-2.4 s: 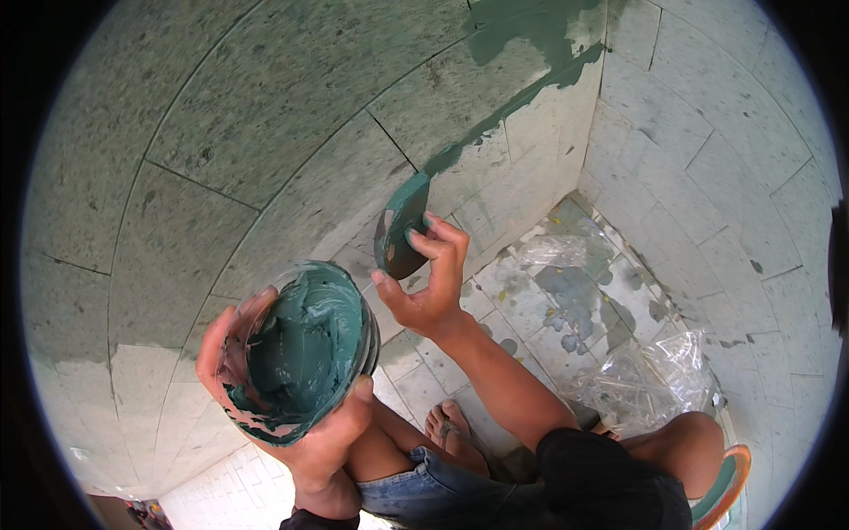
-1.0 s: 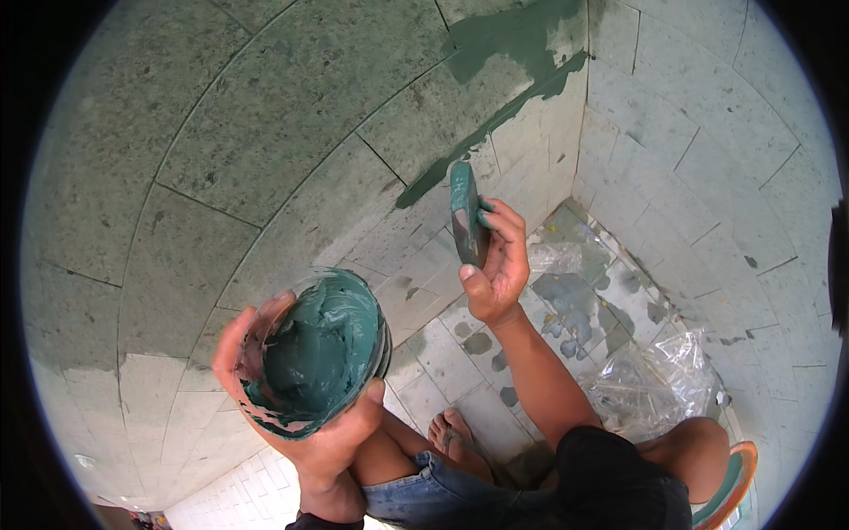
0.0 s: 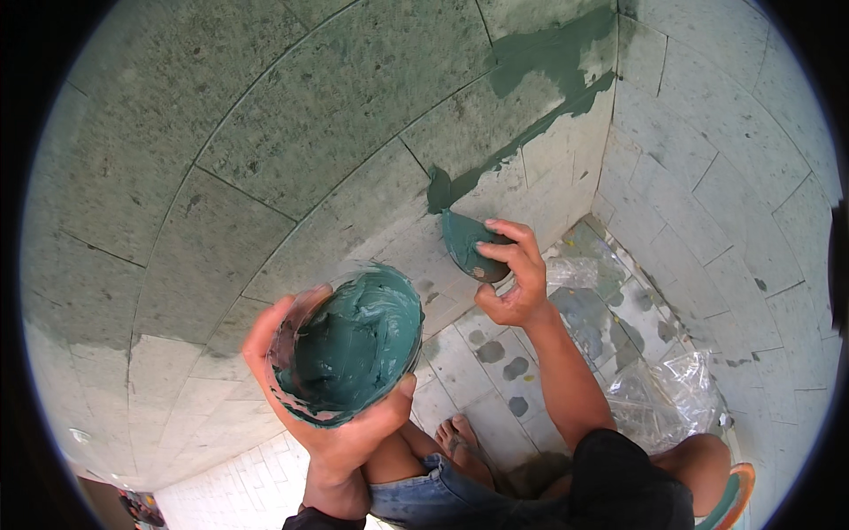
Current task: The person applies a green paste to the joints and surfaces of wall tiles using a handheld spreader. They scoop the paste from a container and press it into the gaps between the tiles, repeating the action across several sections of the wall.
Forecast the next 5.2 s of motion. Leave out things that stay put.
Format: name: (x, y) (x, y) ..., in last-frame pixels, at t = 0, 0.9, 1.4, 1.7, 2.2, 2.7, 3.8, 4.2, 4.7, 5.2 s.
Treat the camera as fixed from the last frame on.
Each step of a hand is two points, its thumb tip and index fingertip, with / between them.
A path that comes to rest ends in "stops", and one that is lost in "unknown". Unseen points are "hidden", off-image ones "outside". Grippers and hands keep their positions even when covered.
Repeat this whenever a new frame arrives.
plastic container of green paste: (346, 344) (351, 344) (354, 346) (354, 343) (353, 336) (384, 323) (414, 327) stops
paste-covered rubber spreader: (475, 246) (442, 189) (446, 183) (462, 211) (445, 179) (549, 234) (572, 213) (494, 132) (513, 128) (483, 156)
left hand: (417, 384)/(284, 297) (409, 377)/(291, 300) (412, 382)/(296, 303) (419, 382)/(293, 295) (412, 375)/(298, 295) (431, 359)/(326, 288) (432, 354)/(364, 290) (430, 360)/(358, 290) (431, 360)/(357, 289) (437, 367)/(358, 290)
right hand: (487, 278)/(482, 250) (458, 233)/(440, 197) (470, 234)/(445, 190) (477, 246)/(459, 224) (468, 227)/(444, 191) (605, 269)/(560, 231) (644, 206)/(586, 191) (468, 190)/(511, 131) (498, 185)/(525, 124) (489, 219)/(496, 156)

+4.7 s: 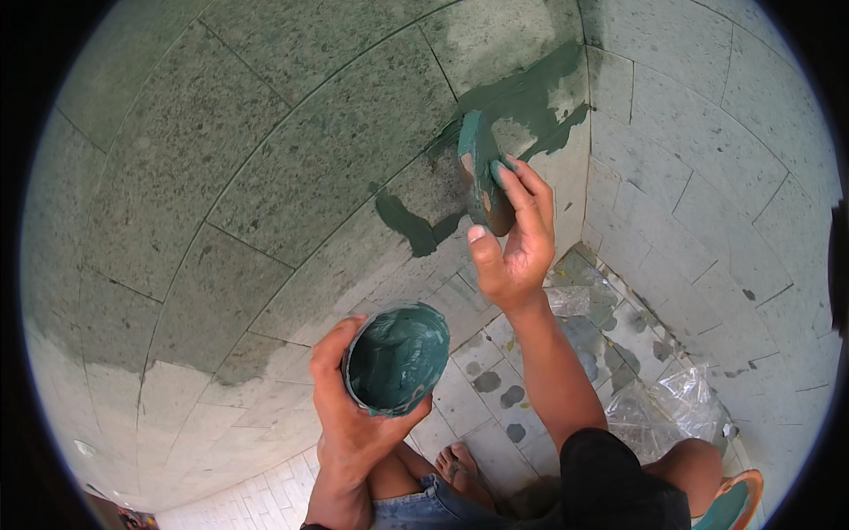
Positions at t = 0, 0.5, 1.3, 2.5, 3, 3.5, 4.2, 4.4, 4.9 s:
plastic container of green paste: (397, 359) (398, 363) (358, 373) (361, 376) (353, 374) (355, 375) (338, 380) stops
paste-covered rubber spreader: (484, 175) (457, 204) (499, 157) (445, 199) (471, 195) (452, 196) (403, 250) (432, 213) (442, 202)
left hand: (419, 389)/(349, 327) (425, 395)/(350, 328) (409, 406)/(304, 335) (411, 408)/(310, 336) (404, 407)/(301, 336) (405, 407)/(303, 336) (396, 411)/(279, 340) (388, 416)/(270, 341) (388, 415)/(271, 340)
right hand: (473, 230)/(495, 171) (465, 261)/(469, 204) (496, 207)/(513, 152) (452, 249)/(448, 204) (481, 245)/(484, 193) (452, 256)/(457, 205) (425, 297)/(409, 257) (437, 274)/(436, 228) (447, 258)/(453, 219)

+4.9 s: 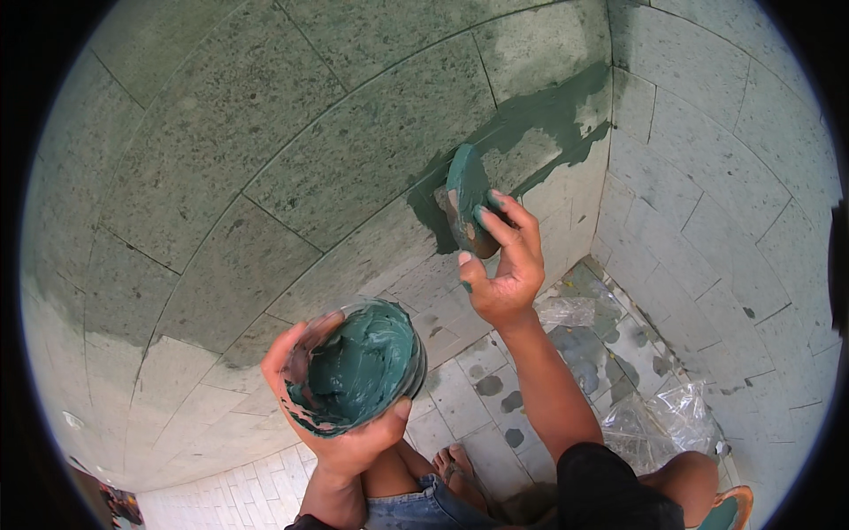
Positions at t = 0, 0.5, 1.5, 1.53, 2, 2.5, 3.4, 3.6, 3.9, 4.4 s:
plastic container of green paste: (354, 367) (352, 365) (376, 354) (376, 354) (383, 352) (383, 352) (391, 348) stops
paste-covered rubber spreader: (470, 203) (528, 167) (506, 156) (510, 160) (529, 113) (507, 109) (533, 170) (515, 117) (519, 145) (524, 139)
left hand: (409, 403)/(293, 322) (402, 402)/(292, 321) (424, 394)/(324, 314) (424, 393)/(324, 313) (431, 389)/(334, 311) (430, 392)/(335, 311) (438, 386)/(343, 306) stops
right hand: (470, 257)/(479, 219) (526, 218)/(541, 174) (522, 201)/(511, 161) (529, 203)/(518, 162) (558, 163)/(538, 121) (528, 161)/(508, 118) (555, 213)/(538, 176) (542, 175)/(526, 131) (542, 191)/(523, 158) (547, 189)/(530, 146)

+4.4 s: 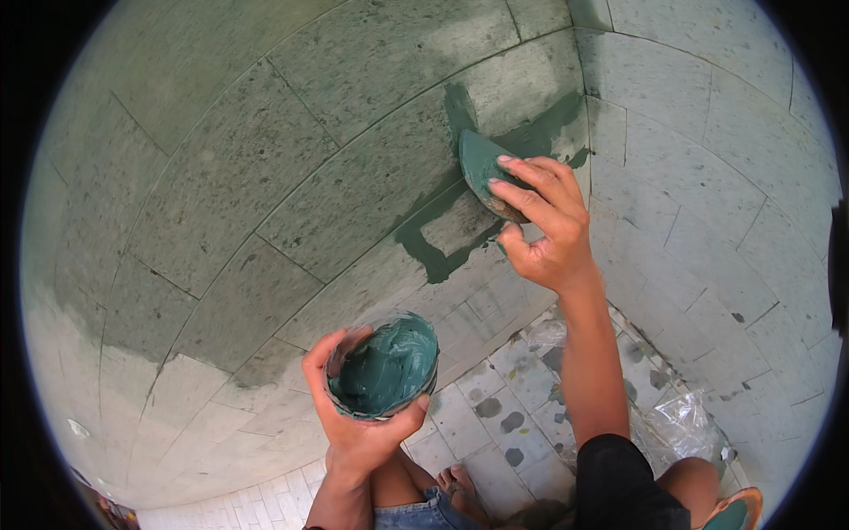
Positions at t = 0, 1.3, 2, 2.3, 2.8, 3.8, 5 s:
plastic container of green paste: (382, 366) (438, 378) (445, 381) (446, 382) (449, 384) (446, 385) (421, 424)
paste-covered rubber spreader: (495, 176) (554, 194) (502, 193) (466, 162) (506, 185) (500, 189) (473, 191)
left hand: (424, 399)/(341, 332) (443, 407)/(408, 340) (449, 411)/(414, 343) (452, 412)/(415, 344) (453, 416)/(415, 347) (456, 417)/(415, 347) (455, 459)/(374, 381)
right hand: (520, 220)/(499, 183) (596, 220)/(569, 187) (508, 240)/(499, 200) (495, 213)/(474, 178) (517, 235)/(503, 196) (528, 226)/(506, 196) (490, 251)/(481, 203)

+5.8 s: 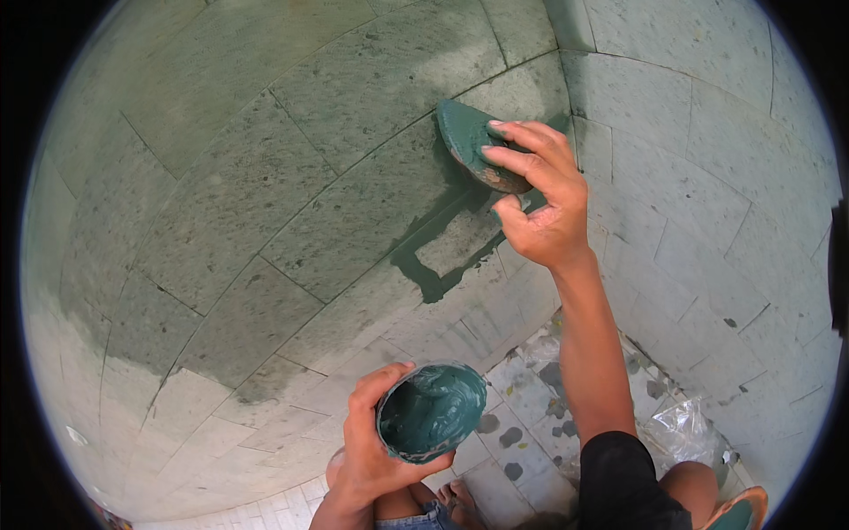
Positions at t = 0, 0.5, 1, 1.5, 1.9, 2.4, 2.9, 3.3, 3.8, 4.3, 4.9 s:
plastic container of green paste: (431, 412) (433, 409) (435, 407) (429, 402) (429, 401) (420, 393) (397, 361) (410, 367) (450, 397) (460, 385) (462, 381)
paste-covered rubber spreader: (482, 147) (488, 164) (495, 205) (538, 197) (541, 186) (562, 216) (553, 263) (610, 224) (570, 150) (578, 157) (595, 159)
right hand: (515, 194)/(492, 161) (519, 212)/(498, 181) (524, 235)/(501, 214) (570, 217)/(554, 179) (553, 204)/(555, 179) (561, 231)/(568, 233) (578, 268)/(573, 264) (605, 235)/(612, 236) (568, 178)/(582, 166) (575, 184)/(592, 171) (594, 185)/(607, 162)

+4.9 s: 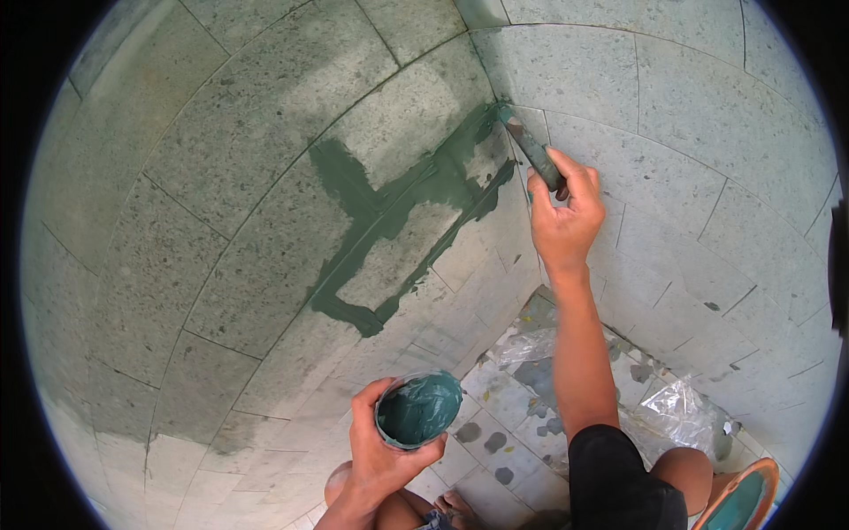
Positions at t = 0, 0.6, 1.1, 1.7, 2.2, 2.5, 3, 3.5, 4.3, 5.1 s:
plastic container of green paste: (418, 411) (420, 411) (417, 414) (410, 415) (390, 455) (382, 468) (368, 467) (355, 466) (368, 463) (378, 461)
paste-covered rubber spreader: (532, 148) (457, 191) (462, 188) (457, 202) (381, 307) (427, 280) (502, 284) (447, 291) (468, 304) (485, 310)
left hand: (443, 435)/(389, 385) (446, 435)/(390, 385) (442, 437)/(388, 387) (437, 440)/(379, 388) (426, 483)/(351, 421) (417, 498)/(336, 434) unknown
right hand: (535, 177)/(546, 150) (466, 223)/(476, 191) (466, 222)/(477, 191) (454, 238)/(472, 209) (401, 332)/(403, 303) (432, 314)/(443, 284) (537, 286)/(508, 276) (452, 321)/(469, 287) (478, 328)/(467, 298) (489, 339)/(482, 307)

